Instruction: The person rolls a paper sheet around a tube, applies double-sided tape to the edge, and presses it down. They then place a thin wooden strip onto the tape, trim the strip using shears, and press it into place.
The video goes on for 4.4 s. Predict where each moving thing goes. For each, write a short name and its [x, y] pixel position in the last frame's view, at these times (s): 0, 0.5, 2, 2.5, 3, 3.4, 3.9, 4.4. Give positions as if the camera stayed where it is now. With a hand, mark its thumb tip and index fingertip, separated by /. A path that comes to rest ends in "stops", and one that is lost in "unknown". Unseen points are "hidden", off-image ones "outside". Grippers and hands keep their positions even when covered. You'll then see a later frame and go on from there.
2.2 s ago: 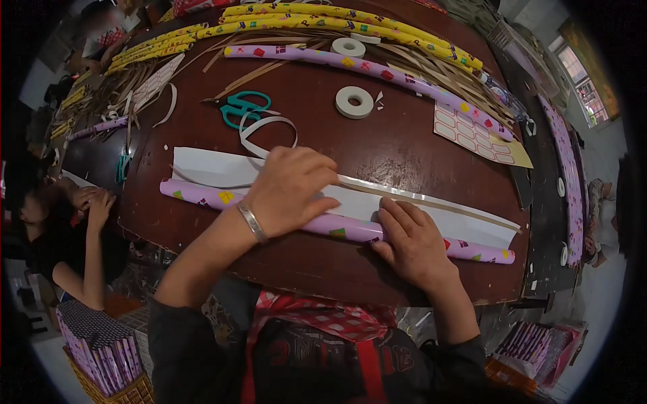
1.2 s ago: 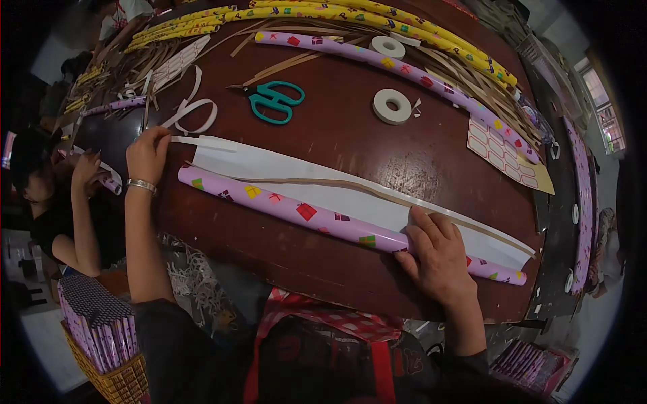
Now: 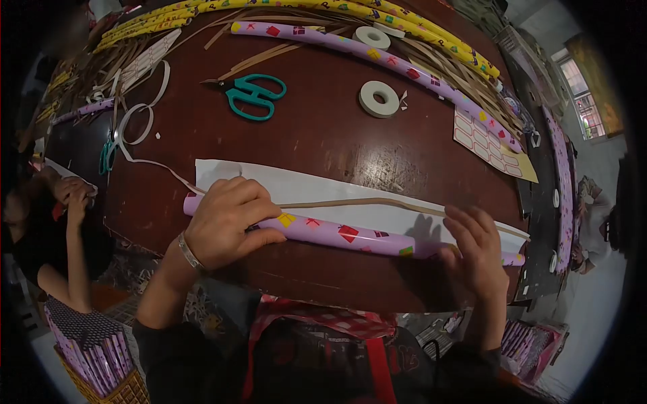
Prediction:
tube with purple patterned wrapping paper: [354, 235] [361, 250] [363, 258] [364, 256] [377, 255] [396, 261] [381, 254] [382, 261]
teal-handled shears: [247, 93] [237, 92] [427, 251] [378, 276] [371, 273] [378, 251] [363, 258] [359, 302]
thin wooden strip: [372, 201] [358, 225] [374, 227] [379, 229] [397, 232] [399, 233] [416, 231] [402, 232]
left hand: [279, 241]/[274, 217] [316, 261]/[315, 240] [305, 270]/[308, 253] [308, 272]/[308, 241] [305, 268]/[302, 254] [302, 267]/[302, 254] [300, 261]/[300, 253] [304, 259]/[300, 250]
right hand: [436, 248]/[445, 219] [262, 121]/[262, 99] [425, 279]/[440, 248] [390, 288]/[394, 262] [381, 295]/[373, 278] [403, 283]/[436, 241] [394, 275]/[405, 256] [384, 328]/[377, 317]

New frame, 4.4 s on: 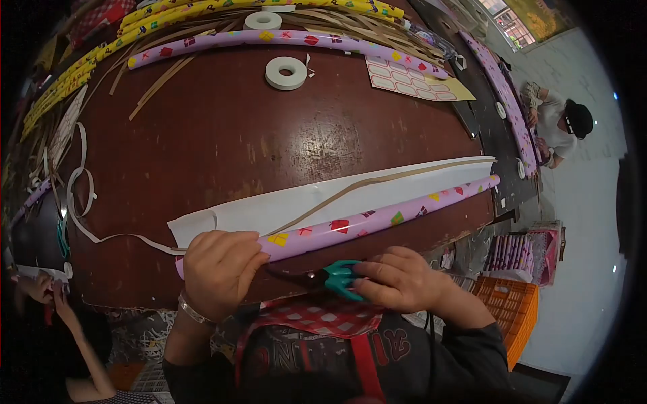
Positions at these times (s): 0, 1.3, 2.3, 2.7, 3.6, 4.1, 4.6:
tube with purple patterned wrapping paper: [339, 228] [312, 240] stops
teal-handled shears: [332, 277] [359, 228] [358, 229] [350, 226] [354, 229] [352, 228] [344, 223]
thin wooden strip: [341, 193] [318, 206] stops
right hand: [371, 292]/[358, 284] [371, 265]/[365, 225] [370, 259]/[372, 219] [359, 255]/[366, 217] [364, 254]/[377, 228] [363, 258]/[371, 224] [352, 250]/[363, 214]

